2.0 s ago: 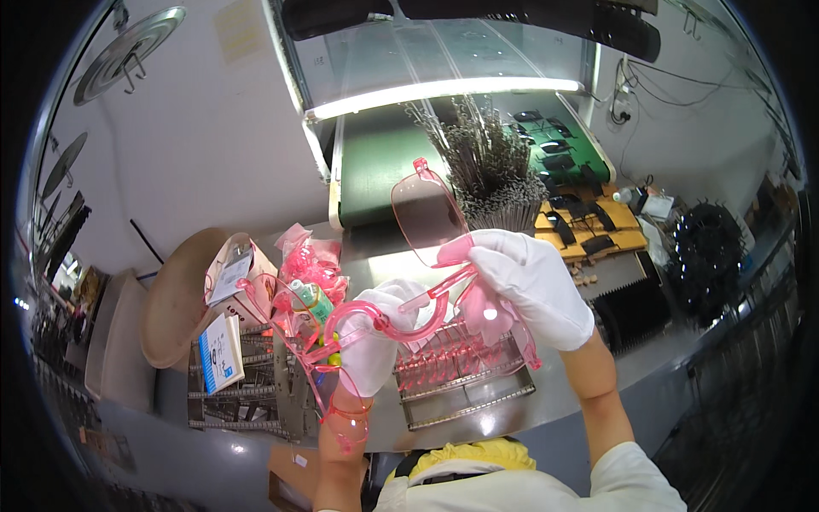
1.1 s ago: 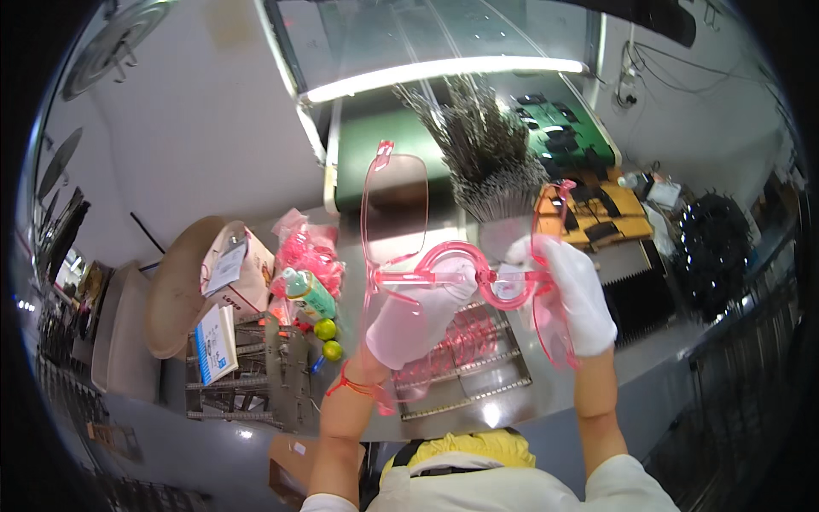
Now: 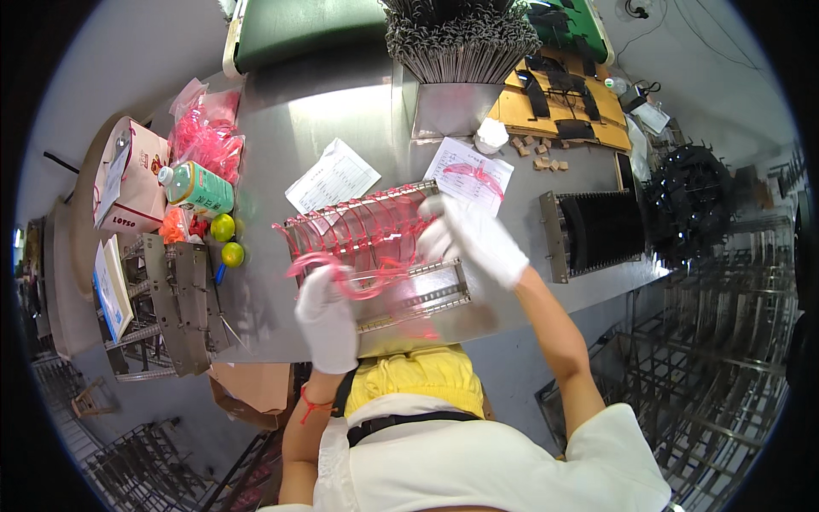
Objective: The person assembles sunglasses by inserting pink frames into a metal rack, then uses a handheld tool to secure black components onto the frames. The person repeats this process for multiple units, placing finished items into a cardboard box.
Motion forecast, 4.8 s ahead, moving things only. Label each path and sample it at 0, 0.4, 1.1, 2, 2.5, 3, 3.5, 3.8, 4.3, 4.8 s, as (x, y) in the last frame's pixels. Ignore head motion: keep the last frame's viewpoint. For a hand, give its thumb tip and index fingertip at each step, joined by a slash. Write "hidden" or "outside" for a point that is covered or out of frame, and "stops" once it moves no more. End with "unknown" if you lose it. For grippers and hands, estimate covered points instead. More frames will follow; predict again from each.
pink S-shaped plastic runner: (339, 276) (334, 302) hidden hidden hidden hidden hidden hidden hidden hidden
pink glasses front: (409, 271) (480, 212) (433, 219) hidden hidden hidden hidden hidden hidden hidden
metal rack of pink frames: (377, 256) (377, 256) (377, 256) (377, 256) (377, 256) (377, 256) (377, 256) (377, 256) (377, 256) (397, 296)
thin metal rod: hidden hidden hidden (195, 392) (253, 358) (254, 350) (276, 343) (288, 344) (320, 322) (323, 320)
left hand: (343, 286)/(339, 269) (339, 316)/(346, 308) (371, 46)/(362, 34) (141, 420)/(144, 407) (226, 360)/(237, 353) (224, 347)/(239, 340) (246, 346)/(255, 342) (276, 341)/(286, 339) (301, 321)/(311, 326) (304, 320)/(321, 327)
right hand: (436, 207)/(429, 214) (470, 202)/(471, 204) (430, 199)/(438, 199) (318, 245)/(320, 221) (329, 308)/(302, 298) (330, 319)/(321, 314) (333, 323)/(316, 320) (333, 318)/(308, 317) (341, 310)/(314, 303) (353, 303)/(324, 292)

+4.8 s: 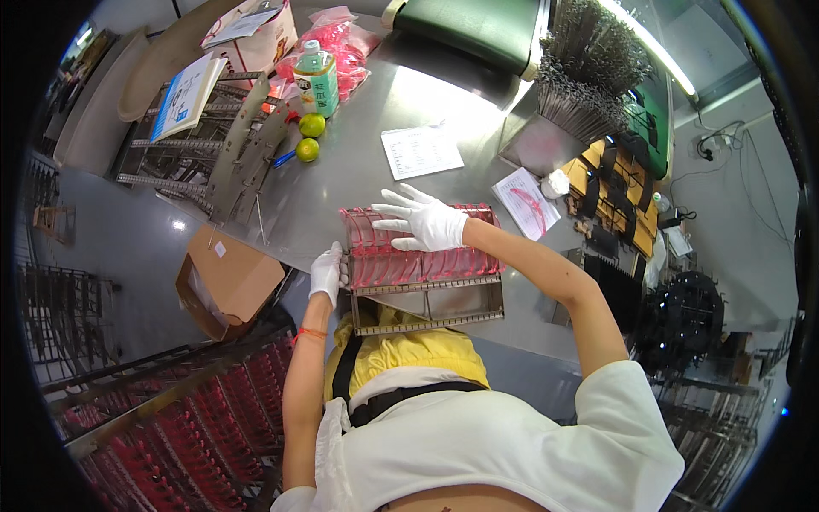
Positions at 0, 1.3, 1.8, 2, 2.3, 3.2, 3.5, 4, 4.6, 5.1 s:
metal rack of pink frames: (425, 266) (426, 268) (414, 244) (407, 216) (419, 214) stops
black cross-shaped lens runner: hidden hidden hidden (637, 127) (637, 127) (646, 131) (640, 179) (587, 236) (613, 306) (605, 299)
black sunglass lens: hidden hidden hidden hidden hidden hidden hidden (673, 233) (675, 291) (626, 298)
black sunglass lens: hidden hidden hidden hidden hidden hidden hidden (666, 252) (686, 281) (675, 281)
black sunglass lens: hidden hidden hidden hidden hidden hidden hidden (636, 333) (666, 361) (673, 331)
left hand: (332, 241)/(341, 258) (345, 263)/(334, 247) (334, 225)/(330, 208) (329, 180)/(334, 167) (305, 159)/(306, 150) (489, 308)/(476, 292) (608, 253)/(593, 222) (657, 265)/(665, 241) (674, 303)/(677, 296) (666, 289)/(673, 301)
right hand: (398, 244)/(378, 221) (494, 229)/(496, 229) (484, 217)/(485, 220) (480, 195)/(478, 197) (579, 200)/(580, 201) (659, 188)/(672, 183) (661, 211)/(658, 199) (648, 309)/(649, 296) (656, 309)/(669, 290) (623, 314)/(617, 311)

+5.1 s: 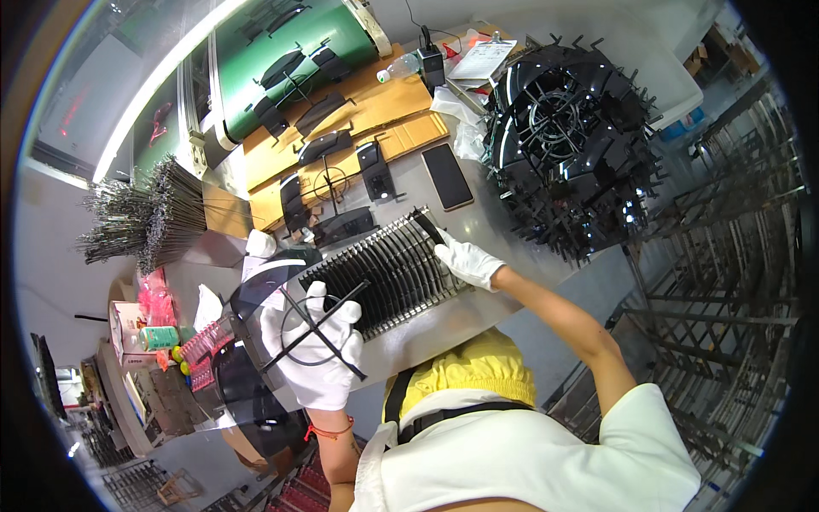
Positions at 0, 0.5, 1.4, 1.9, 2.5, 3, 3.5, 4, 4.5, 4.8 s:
black cross-shaped lens runner: (314, 328) (388, 338) (305, 321) (386, 295) hidden hidden hidden hidden hidden hidden
black sunglass lens: (271, 282) (367, 241) (439, 244) hidden hidden hidden hidden hidden hidden hidden
black sunglass lens: (250, 394) (286, 331) (369, 270) (386, 260) (444, 243) hidden hidden hidden hidden hidden
thin metal rod: hidden hidden hidden hidden hidden hidden hidden hidden (258, 381) (299, 383)
left hand: (265, 312)/(318, 286) (356, 301)/(413, 307) (368, 319)/(339, 310) (391, 296)/(382, 279) outside (136, 171)/(119, 176) (143, 191)/(143, 196) (116, 188)/(120, 185) (194, 408)/(204, 402) (276, 393)/(283, 387)
right hand: (441, 256)/(440, 253) (405, 276)/(377, 240) (448, 255)/(450, 251) (410, 282)/(391, 245) (452, 258)/(456, 243) (443, 253)/(467, 229) (488, 259)/(490, 252) (470, 286)/(479, 274) (476, 266)/(483, 259) (436, 329)/(429, 311)

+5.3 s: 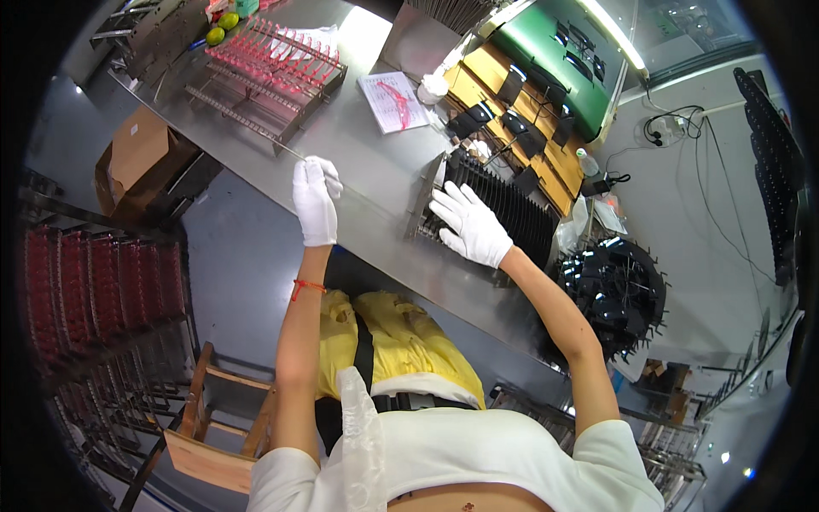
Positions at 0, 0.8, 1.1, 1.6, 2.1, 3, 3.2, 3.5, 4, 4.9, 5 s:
metal rack of black lenses: (489, 215) (489, 215) (489, 215) (489, 215) (491, 224) (483, 217) (479, 218) (490, 228) (470, 217) (488, 240) (488, 240)
thin metal rod: (335, 182) (336, 196) (358, 206) (370, 207) (396, 221) (395, 219) hidden hidden hidden hidden hidden
left hand: (314, 160)/(329, 171) (322, 182)/(333, 187) (352, 197)/(361, 201) (396, 207)/(400, 224) (376, 197)/(381, 212) (387, 215)/(392, 212) (387, 213)/(392, 205) (398, 239)/(405, 221) (417, 62)/(414, 44) outside (385, 20)/(384, 30)
right hand: (444, 232)/(435, 203) (441, 229)/(432, 200) (440, 229)/(431, 199) (443, 233)/(437, 200) (481, 246)/(480, 213) (496, 258)/(495, 231) (497, 257)/(498, 231) (530, 246)/(538, 221) (503, 275)/(501, 277) (524, 332)/(518, 323) (528, 333)/(518, 323)

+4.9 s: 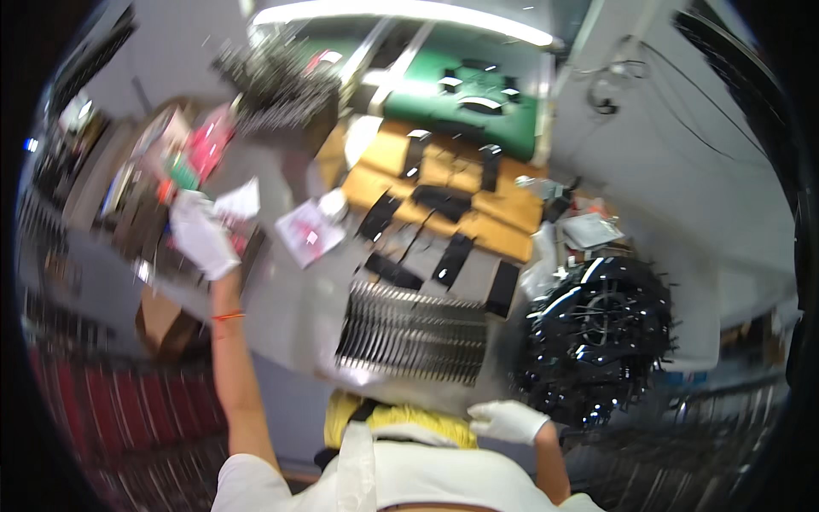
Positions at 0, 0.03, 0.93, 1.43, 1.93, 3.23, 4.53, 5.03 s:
metal rack of black lenses: (413, 333) (413, 333) (406, 330) (420, 333) (408, 340) (345, 336) (211, 226) hidden
thin metal rod: hidden hidden (322, 284) (352, 290) (350, 284) hidden hidden hidden
left hand: (194, 194)/(200, 198) (204, 222)/(211, 227) (337, 279)/(339, 289) (333, 278)/(339, 286) (342, 278)/(347, 282) (327, 366)/(330, 358) (158, 252)/(174, 251) (89, 187)/(93, 172)
right hand: (476, 414)/(473, 403) (468, 419)/(463, 408) (356, 303)/(340, 285) (425, 299)/(414, 276) (426, 301)/(421, 288) (368, 287)/(367, 286) (174, 199)/(198, 215) unknown

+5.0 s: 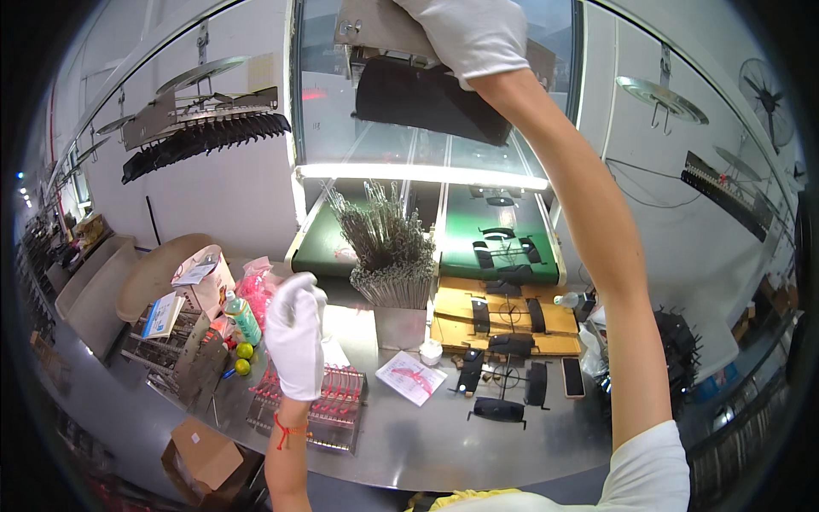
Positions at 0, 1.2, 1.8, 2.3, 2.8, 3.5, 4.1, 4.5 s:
metal rack of black lenses: (435, 79) (539, 118) stops
empty slotted metal rack: hidden hidden hidden hidden outside (458, 485) (514, 437) (517, 441)
black cross-shaped lens runner: (503, 376) (503, 376) (503, 376) (503, 376) (503, 376) (503, 376) (541, 386) (522, 397)
left hand: (305, 294)/(309, 279) (526, 467)/(518, 470) (580, 503)/(585, 505) outside outside (450, 492)/(437, 499) (511, 440)/(501, 438) (543, 417)/(545, 407)
right hand: (405, 2)/(432, 6) (514, 392)/(526, 374) unknown

